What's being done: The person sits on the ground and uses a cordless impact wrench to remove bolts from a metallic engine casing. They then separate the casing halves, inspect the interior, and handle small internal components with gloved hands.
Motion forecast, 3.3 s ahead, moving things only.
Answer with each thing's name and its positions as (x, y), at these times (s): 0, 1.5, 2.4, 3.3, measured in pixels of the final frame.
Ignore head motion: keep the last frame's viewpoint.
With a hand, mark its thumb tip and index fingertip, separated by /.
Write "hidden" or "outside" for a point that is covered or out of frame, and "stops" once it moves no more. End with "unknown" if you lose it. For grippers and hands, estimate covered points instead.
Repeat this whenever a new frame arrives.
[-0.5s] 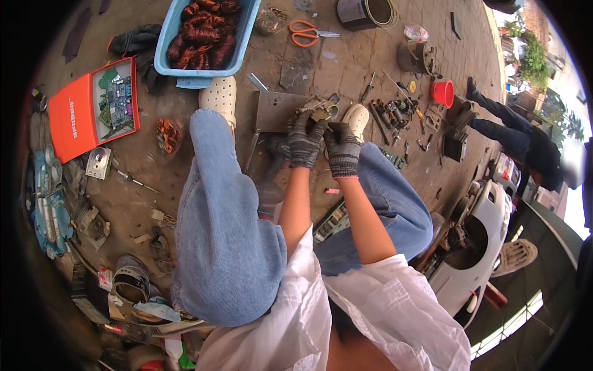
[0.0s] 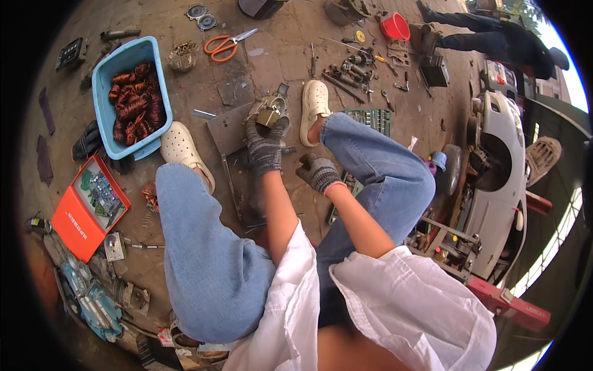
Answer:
left hand: (278, 121)/(260, 113) (263, 117)/(250, 108) (270, 116)/(261, 105) (261, 116)/(257, 111)
right hand: (299, 169)/(306, 159) (270, 122)/(275, 123) (275, 123)/(280, 116) (272, 124)/(277, 114)

